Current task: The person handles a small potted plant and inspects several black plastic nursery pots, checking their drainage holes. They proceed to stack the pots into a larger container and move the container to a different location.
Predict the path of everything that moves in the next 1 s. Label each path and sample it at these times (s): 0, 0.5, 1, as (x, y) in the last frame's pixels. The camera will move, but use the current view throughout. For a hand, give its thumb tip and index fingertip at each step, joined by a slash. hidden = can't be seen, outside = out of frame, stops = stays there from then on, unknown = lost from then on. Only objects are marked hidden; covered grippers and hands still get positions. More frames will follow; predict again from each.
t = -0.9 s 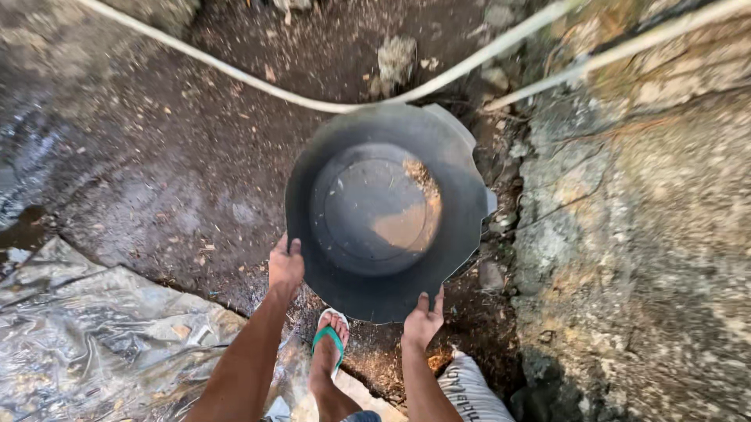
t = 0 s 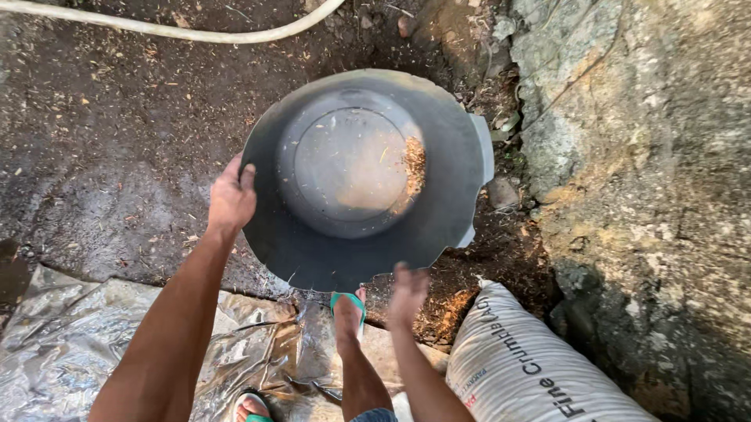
large black plastic basin: (363, 179) (358, 181) (421, 203)
left hand: (249, 167)/(245, 150) (260, 218)/(255, 206) (368, 138)/(376, 114)
right hand: (399, 266)/(412, 262) (452, 228)/(452, 229) (406, 307)/(404, 299)

